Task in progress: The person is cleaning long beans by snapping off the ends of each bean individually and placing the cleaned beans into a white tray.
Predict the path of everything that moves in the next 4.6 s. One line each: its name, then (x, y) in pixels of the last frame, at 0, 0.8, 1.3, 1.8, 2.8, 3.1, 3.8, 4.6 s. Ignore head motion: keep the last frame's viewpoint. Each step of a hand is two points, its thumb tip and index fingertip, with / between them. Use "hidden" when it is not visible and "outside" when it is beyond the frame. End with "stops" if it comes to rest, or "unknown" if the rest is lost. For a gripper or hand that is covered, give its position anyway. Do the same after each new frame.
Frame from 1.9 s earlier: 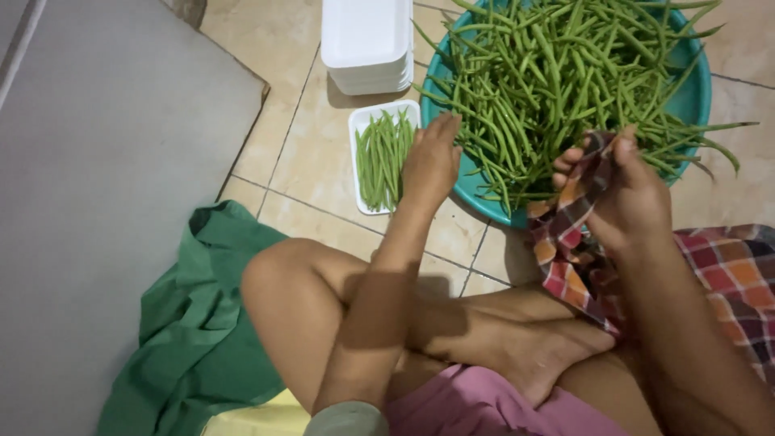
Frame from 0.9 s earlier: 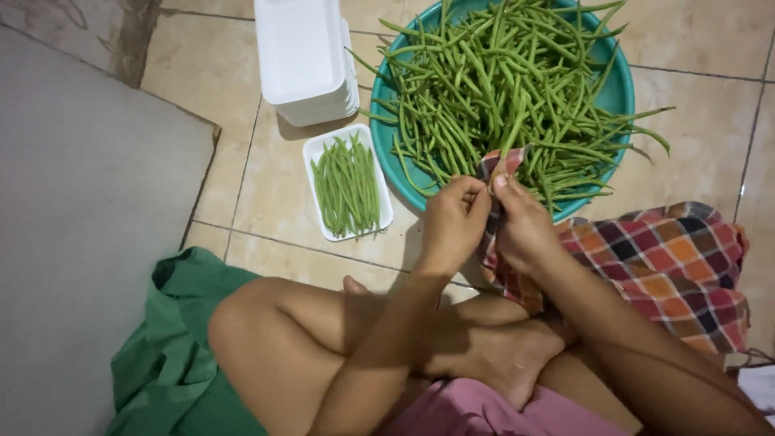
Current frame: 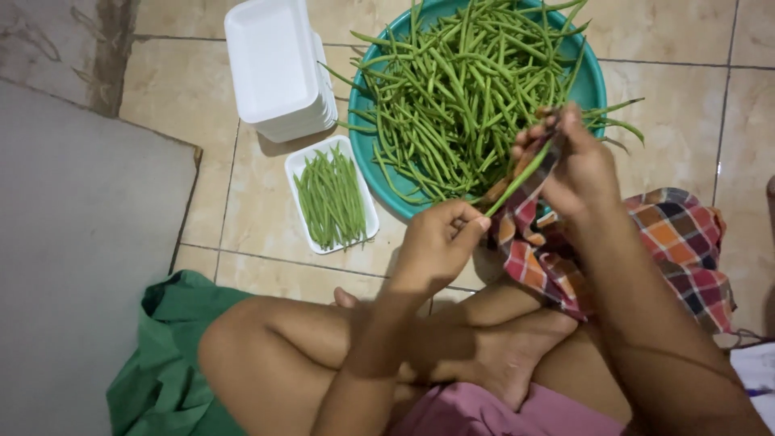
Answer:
red and orange plaid cloth: (528, 247) (506, 268) (533, 250) (521, 254) (507, 282) (502, 284) (505, 270) (499, 269)
green bean: (528, 172) (502, 154) (531, 172) (495, 149) (445, 188) (407, 186) (337, 194) hidden
left hand: (480, 229)/(486, 229) (474, 206)/(486, 220) (487, 222)/(496, 238) (462, 204)/(478, 214) (435, 171)/(433, 170) (358, 163)/(363, 152) (326, 178)/(330, 180) (410, 196)/(415, 195)
right hand: (581, 106)/(557, 117) (499, 162)/(485, 172) (581, 116)/(557, 127) (558, 127)/(517, 124) (469, 203)/(478, 224) (464, 217)/(450, 225) (498, 184)/(488, 193) (507, 171)/(481, 169)

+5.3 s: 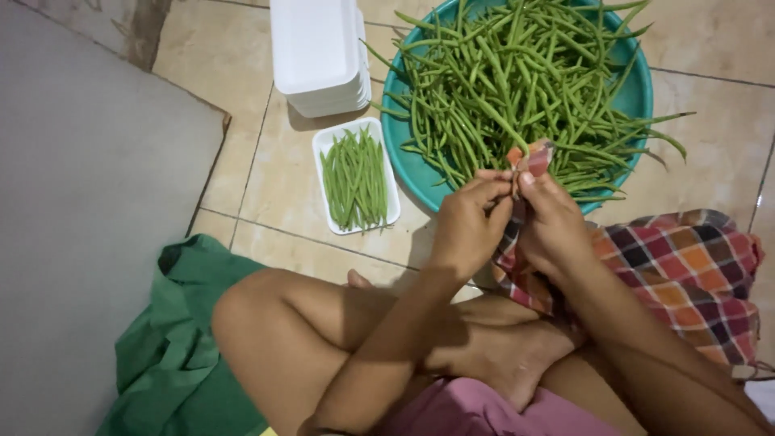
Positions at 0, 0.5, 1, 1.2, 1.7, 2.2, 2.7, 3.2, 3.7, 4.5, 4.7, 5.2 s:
red and orange plaid cloth: (516, 271) (544, 254) (576, 229) (547, 244) (535, 259) (554, 257) (580, 234) (539, 261) (548, 266) (535, 258) (527, 260) (544, 251)
curved green bean: (509, 131) (561, 170) (547, 145) (516, 113) (537, 130) (573, 160) (548, 142) (542, 159) (526, 189) (510, 107) (549, 124) (564, 162)
left hand: (518, 199)/(521, 185) (521, 214)/(527, 202) (498, 183)/(504, 170) (471, 164)/(482, 154) (485, 168)/(498, 166) (526, 206)/(534, 205) (505, 188)/(514, 177) (523, 210)/(525, 204) (488, 186)/(496, 172) (488, 164)/(485, 152) (518, 181)/(524, 172) (518, 198)/(527, 196)
right hand: (543, 169)/(524, 177) (608, 123)/(591, 130) (698, 93)/(674, 92) (627, 116)/(594, 105) (578, 148)/(549, 158) (610, 124)/(584, 134) (699, 101)/(675, 97) (558, 147)/(552, 163) (525, 173)/(530, 193) (557, 146)/(520, 131) (535, 161)/(515, 145) (595, 127)/(569, 143)

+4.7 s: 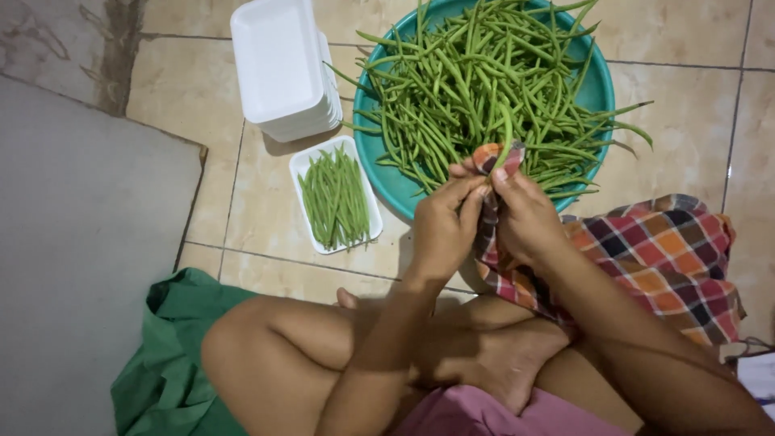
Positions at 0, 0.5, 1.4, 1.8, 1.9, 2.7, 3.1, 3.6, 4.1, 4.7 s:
red and orange plaid cloth: (504, 266) (519, 257) (528, 241) (529, 240) (529, 240) (502, 260) (503, 266) (504, 272) (516, 262) (499, 271)
curved green bean: (506, 136) (525, 170) (297, 199) (307, 207) stops
green bean: hidden hidden hidden hidden hidden (415, 179) (449, 166) (501, 161) (514, 167) (489, 150)
left hand: (485, 192)/(491, 183) (487, 208)/(497, 205) (294, 220)/(302, 219) (316, 219)/(325, 222) (317, 219)/(323, 222) (424, 197)/(418, 200) (457, 197)/(451, 198) (488, 205)/(491, 203) (492, 205)/(499, 206) (479, 196)/(487, 196)
right hand: (501, 170)/(481, 156) (554, 133)/(531, 151) (609, 120)/(593, 132) (612, 123)/(593, 134) (613, 123)/(592, 131) (540, 148)/(501, 149) (517, 156)/(487, 155) (502, 161)/(487, 173) (535, 136)/(518, 149) (497, 165)/(473, 167)

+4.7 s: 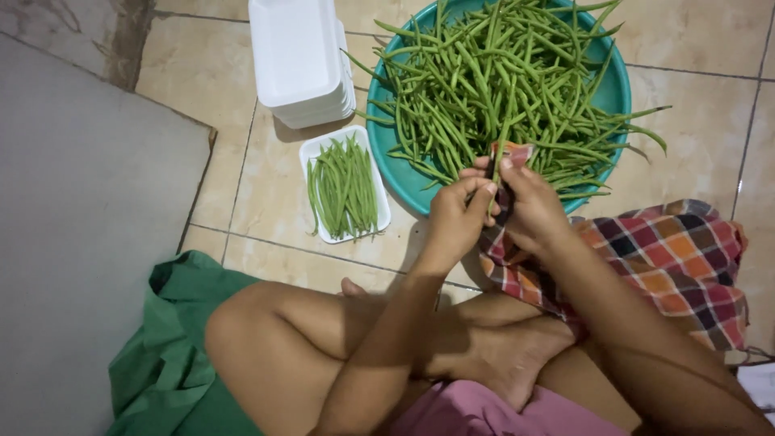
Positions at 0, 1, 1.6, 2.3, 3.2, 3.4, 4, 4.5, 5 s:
red and orange plaid cloth: (506, 266) (511, 262) (520, 267) (520, 260) (505, 267) (505, 267) (535, 236) (520, 238) (519, 242)
green bean: (503, 143) (521, 165) (497, 199) (527, 173) (508, 153) (510, 162) (443, 178) (310, 204) (309, 201)
left hand: (489, 190)/(498, 190) (499, 201)/(506, 202) (471, 186)/(486, 183) (514, 216)/(513, 214) (491, 190)/(488, 187) (493, 201)/(488, 199) (428, 185)/(434, 187) (319, 229)/(323, 231) (302, 219)/(311, 225)
right hand: (510, 159)/(485, 160) (531, 150)/(513, 160) (500, 161)/(489, 183) (545, 144)/(528, 144) (497, 157)/(486, 173) (516, 156)/(502, 162) (597, 120)/(588, 132) (584, 126)/(570, 135) (586, 130)/(572, 139)

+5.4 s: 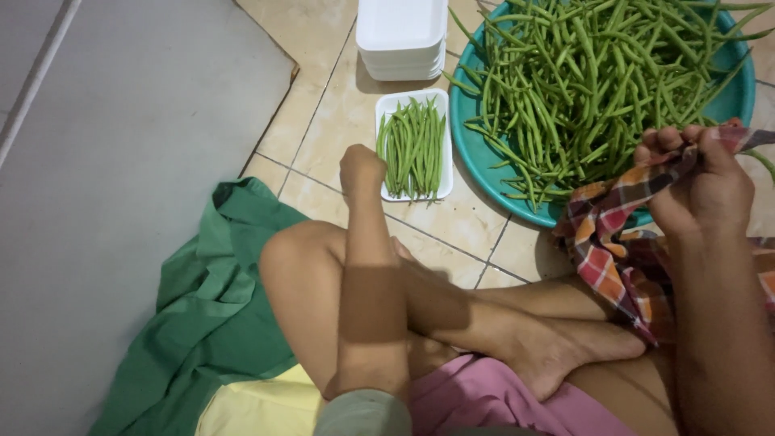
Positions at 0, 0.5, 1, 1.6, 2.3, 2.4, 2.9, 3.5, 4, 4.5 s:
red and orange plaid cloth: (596, 236) (596, 237) (605, 239) (603, 240) (580, 258) (585, 257) (615, 249) (583, 256) (604, 248) (599, 262)
green bean: hidden hidden hidden (528, 154) (622, 146) (620, 157) (645, 164) (623, 150) (628, 168) (605, 191)
left hand: (374, 168)/(376, 169) (378, 161)/(387, 153) (457, 138)/(461, 135) (490, 163)/(494, 160) (601, 181)/(601, 175) (607, 190)/(604, 181) (594, 197)/(604, 188) (586, 185)/(595, 185) (578, 196)/(587, 195) (592, 148)/(593, 168)
right hand: (717, 127)/(697, 133) (719, 128)/(697, 132) (710, 125)/(686, 128) (696, 125)/(659, 129) (622, 143)/(595, 148) (635, 138)/(611, 144) (716, 114)/(693, 120) (632, 141)/(609, 149) (699, 117)/(664, 123) (617, 149)/(590, 177)

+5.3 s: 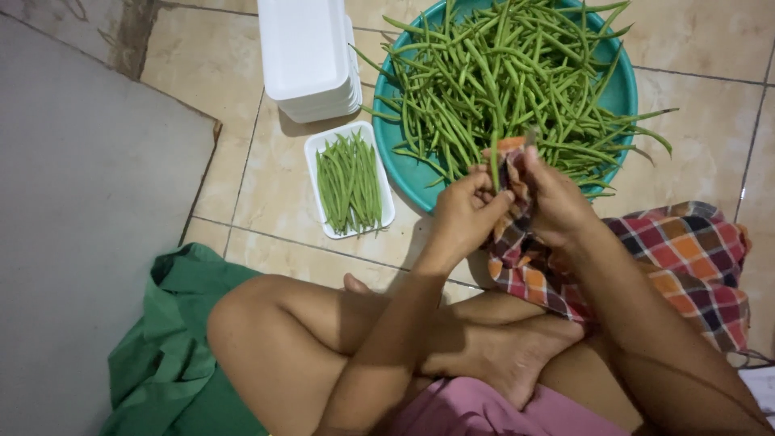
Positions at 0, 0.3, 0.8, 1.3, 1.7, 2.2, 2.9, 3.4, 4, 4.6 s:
red and orange plaid cloth: (518, 260) (518, 248) (530, 240) (513, 257) (517, 255) (536, 240) (516, 257) (529, 236) (541, 243) (559, 247)
green bean: (495, 157) (469, 159) (455, 175) (502, 157) (509, 170) (490, 145) (509, 179) (417, 150) (352, 170) hidden
left hand: (509, 201)/(496, 198) (492, 189)/(485, 194) (456, 161)/(471, 169) (491, 188)/(497, 156) (496, 193)/(493, 173) (469, 181)/(471, 170) (490, 202)/(497, 194) (408, 172)/(409, 159) (354, 189)/(355, 186) (468, 205)/(456, 216)
right hand: (535, 153)/(501, 163) (517, 164)/(520, 167) (545, 151)/(549, 156) (494, 179)/(505, 171) (513, 156)/(523, 154) (554, 130)/(566, 137) (519, 160)/(527, 158) (568, 144)/(573, 147) (592, 143)/(595, 145) (585, 158)/(585, 132)

